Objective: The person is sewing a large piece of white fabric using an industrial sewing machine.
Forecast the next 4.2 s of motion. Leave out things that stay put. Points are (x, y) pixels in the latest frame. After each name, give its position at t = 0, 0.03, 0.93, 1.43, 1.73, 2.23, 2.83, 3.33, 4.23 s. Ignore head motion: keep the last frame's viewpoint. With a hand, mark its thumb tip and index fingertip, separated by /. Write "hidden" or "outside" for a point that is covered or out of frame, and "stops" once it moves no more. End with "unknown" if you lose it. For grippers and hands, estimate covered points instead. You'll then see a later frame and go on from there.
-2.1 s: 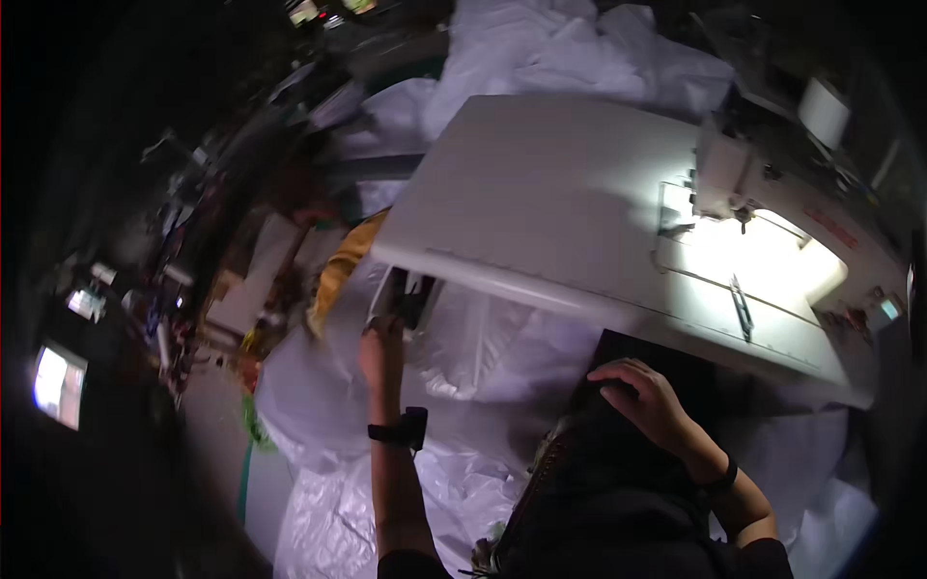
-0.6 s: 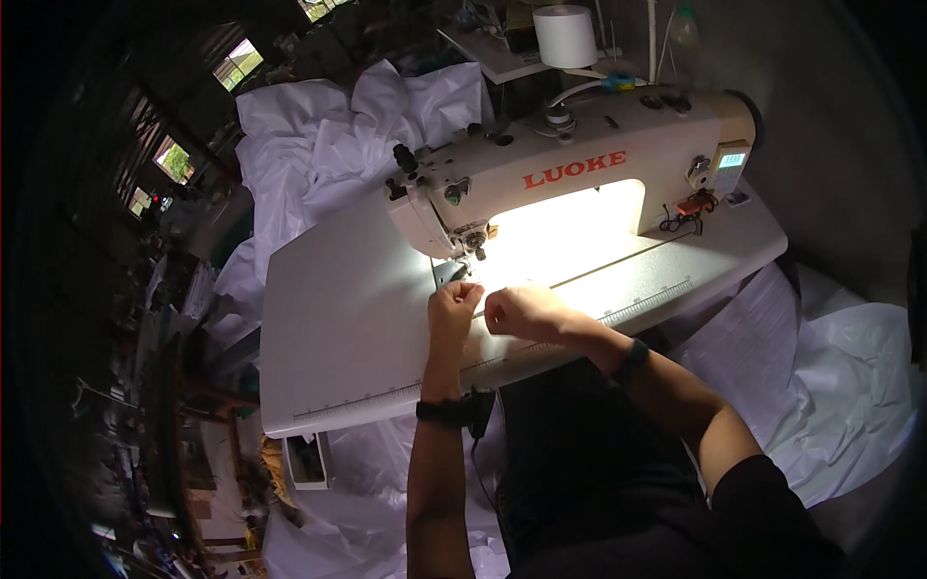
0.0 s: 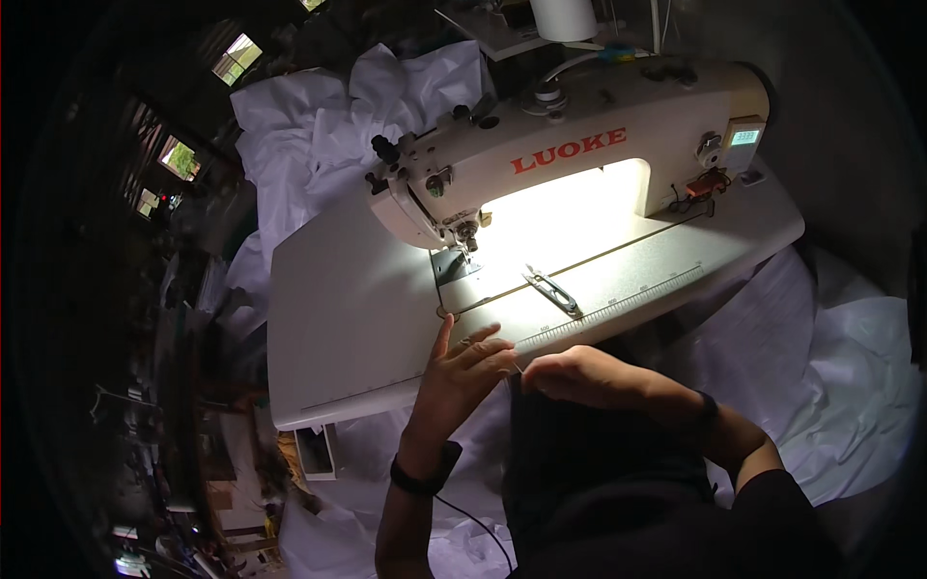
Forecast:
metal thread snips: (553, 292) (553, 292) (520, 329) (528, 357) (560, 335) (535, 320) (584, 262) (582, 269) (579, 274)
white sewing thread: (517, 369) (521, 368) (454, 307) (455, 307) (460, 304) (461, 285) hidden hidden hidden
left hand: (488, 364)/(499, 353) (489, 363)/(499, 355) (473, 350)/(469, 350) (478, 351)/(473, 344) (484, 346)/(480, 343) (494, 325)/(487, 326) (451, 297)/(447, 296) (442, 275)/(436, 275) (437, 277)/(426, 272)
right hand: (537, 371)/(526, 376) (545, 374)/(533, 381) (518, 340)/(539, 329) (505, 378)/(504, 337) (542, 345)/(539, 350) (532, 333)/(548, 317) (577, 270)/(596, 260) (575, 280)/(595, 272) (571, 289)/(588, 274)

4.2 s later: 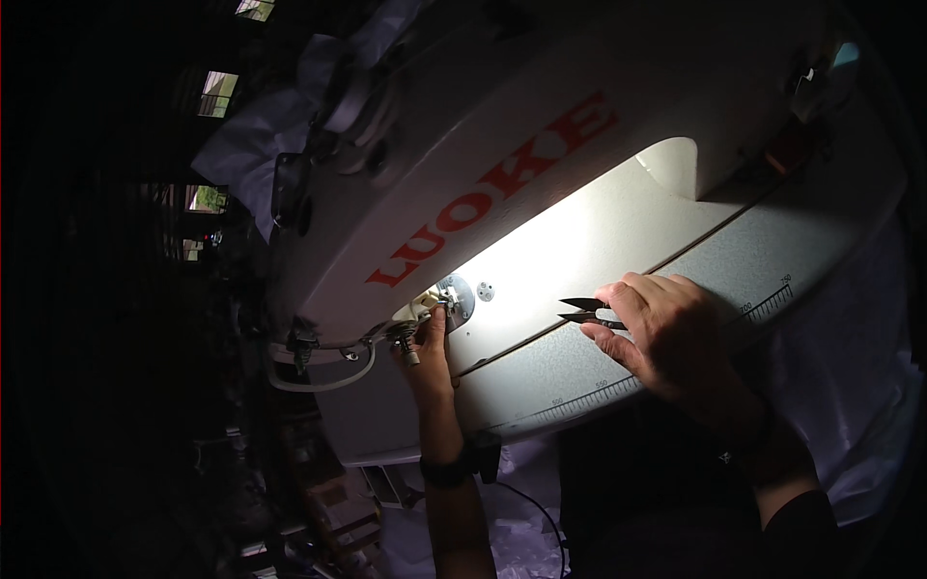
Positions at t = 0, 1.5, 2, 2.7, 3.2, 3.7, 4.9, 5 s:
metal thread snips: (600, 313) (600, 307) (623, 294) stops
large shiny white fabric sheet: (408, 538) (408, 538) (408, 538) (408, 538) (408, 538) (408, 538) (370, 508) (377, 463)
left hand: (437, 312)/(425, 306) (439, 308)/(434, 305) (458, 295)/(446, 296) (498, 463)/(483, 446) (394, 484)/(394, 476) (449, 464)/(436, 454) (228, 435)/(218, 434) (280, 343)/(268, 337)
right hand: (591, 334)/(615, 306) (594, 327)/(613, 299) (462, 293)/(465, 278) (620, 204)/(619, 196) (743, 233)/(725, 185) (512, 434)/(499, 417) (531, 556)/(546, 559) (566, 534)/(573, 535)

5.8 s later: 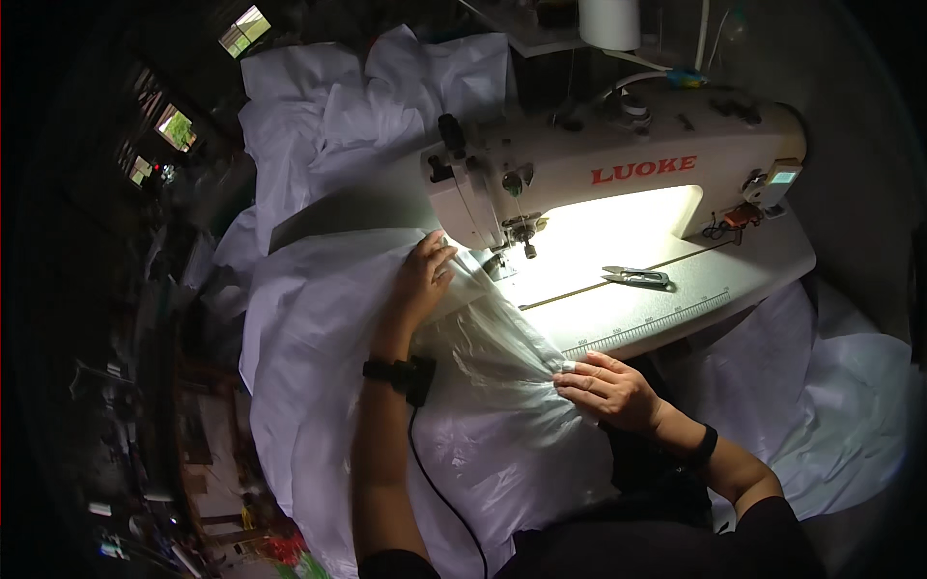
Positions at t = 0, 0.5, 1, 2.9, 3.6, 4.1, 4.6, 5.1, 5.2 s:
metal thread snips: (637, 276) (637, 276) (637, 276) (621, 274) (555, 464) (513, 449) (484, 440) (468, 443) (465, 438)
large shiny white fabric sheet: (413, 391) (419, 398) (412, 389) (407, 381) (391, 413) (386, 413) (383, 408) stops
left hand: (457, 276)/(449, 243) (469, 280)/(460, 253) (476, 257)/(468, 231) (559, 451)/(539, 428) (475, 551)/(480, 546) (448, 564)/(462, 546) (411, 565)/(425, 538) (395, 571)/(400, 537) outside/(377, 555)
right hand: (575, 398)/(563, 388) (592, 389)/(580, 379) (580, 386)/(569, 373) (627, 273)/(633, 251) (559, 471)/(567, 454) (522, 448)/(539, 441) (495, 437)/(513, 427) (477, 438)/(497, 427) (478, 438)/(498, 426)

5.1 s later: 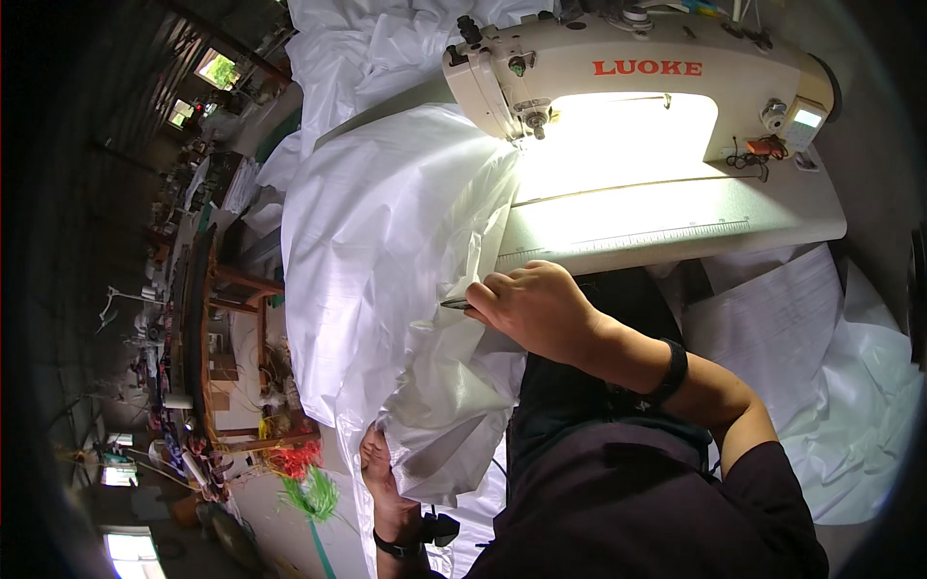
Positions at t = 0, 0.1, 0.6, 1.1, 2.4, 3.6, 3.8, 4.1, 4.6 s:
metal thread snips: (461, 304) (458, 299) (625, 191) (650, 192) stops
large shiny white fabric sheet: (398, 289) (398, 290) (399, 310) (415, 320) (432, 276) (408, 258) stops
left hand: (371, 447)/(386, 414) (351, 463)/(361, 433) (424, 546)/(421, 535) (536, 546)/(549, 540) (594, 412)/(589, 410) (370, 246)/(345, 236) (390, 237)/(383, 216) (469, 170)/(468, 158) (404, 296)/(379, 273)
right hand: (474, 311)/(494, 300) (476, 310)/(495, 298) (623, 203)/(635, 192) (563, 331)/(561, 310) (581, 353)/(592, 300) (553, 346)/(542, 334) (564, 346)/(553, 331) (566, 348)/(559, 332) (568, 352)/(558, 345)

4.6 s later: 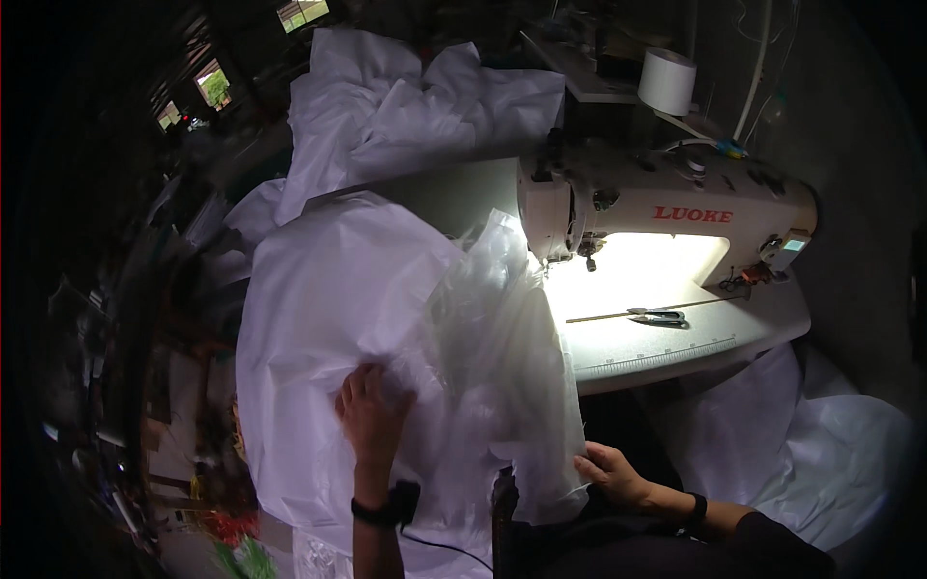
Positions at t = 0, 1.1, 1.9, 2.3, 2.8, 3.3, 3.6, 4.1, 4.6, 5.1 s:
large shiny white fabric sheet: (406, 362) (406, 303) (419, 307) (436, 340) (437, 391) (431, 420) (427, 422) (439, 398) (425, 361) (396, 308)
left hand: (399, 399)/(375, 371) (385, 218)/(392, 189) (471, 195)/(466, 182) (490, 467)/(497, 420) (537, 512)/(546, 505) (514, 538)/(527, 538) (505, 541)/(516, 543) (585, 539)/(594, 519) (296, 485)/(273, 472) (320, 390)/(296, 374)
right hand: (574, 462)/(560, 455) (567, 450)/(560, 441) (576, 456)/(571, 454) (585, 457)/(568, 461) (598, 486)/(590, 466) (590, 511)/(588, 493) (579, 512)/(576, 497) (620, 503)/(616, 502) (575, 482)/(567, 479) (547, 364)/(551, 365)

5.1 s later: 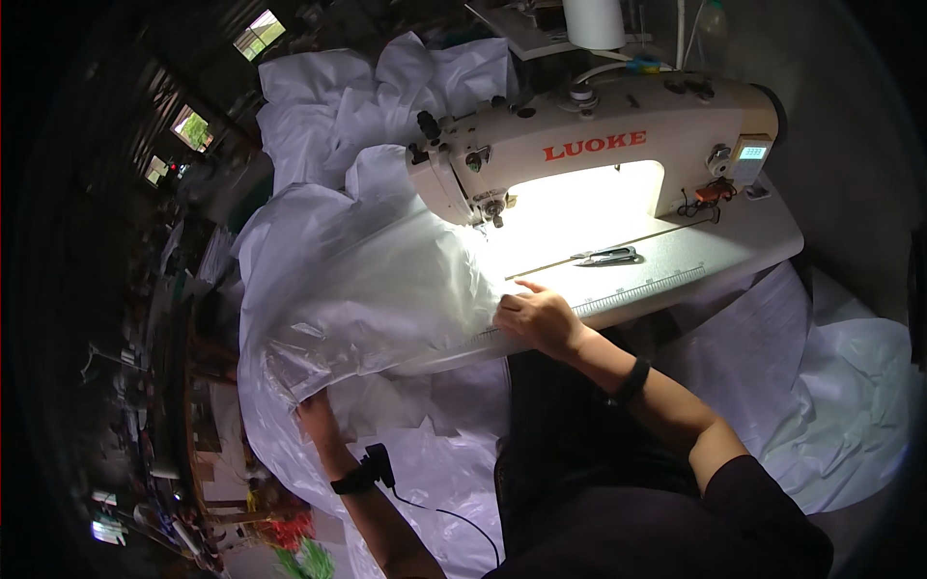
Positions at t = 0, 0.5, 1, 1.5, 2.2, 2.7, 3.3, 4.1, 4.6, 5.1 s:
metal thread snips: (607, 258) (607, 258) (607, 258) (607, 258) (637, 237) (490, 273) (491, 261) (600, 239) stops
large shiny white fabric sheet: (362, 297) (361, 303) (351, 292) (351, 297) (345, 293) (347, 306) (343, 303) (332, 284) (336, 283) (334, 298)
left hand: (320, 380)/(300, 371) (480, 388)/(492, 361) (418, 323)/(426, 299) (407, 316)/(407, 310) (416, 323)/(415, 317) (418, 323)/(415, 317) (419, 325)/(416, 318) (385, 303)/(388, 295) stops
right hand: (501, 322)/(505, 322) (508, 306)/(501, 290) (505, 287)/(496, 269) (510, 279)/(499, 262) (650, 237)/(658, 227) (499, 273)/(511, 265) (497, 269)/(510, 261) (513, 270)/(507, 260) (512, 260)/(510, 254) (512, 253)/(505, 242)

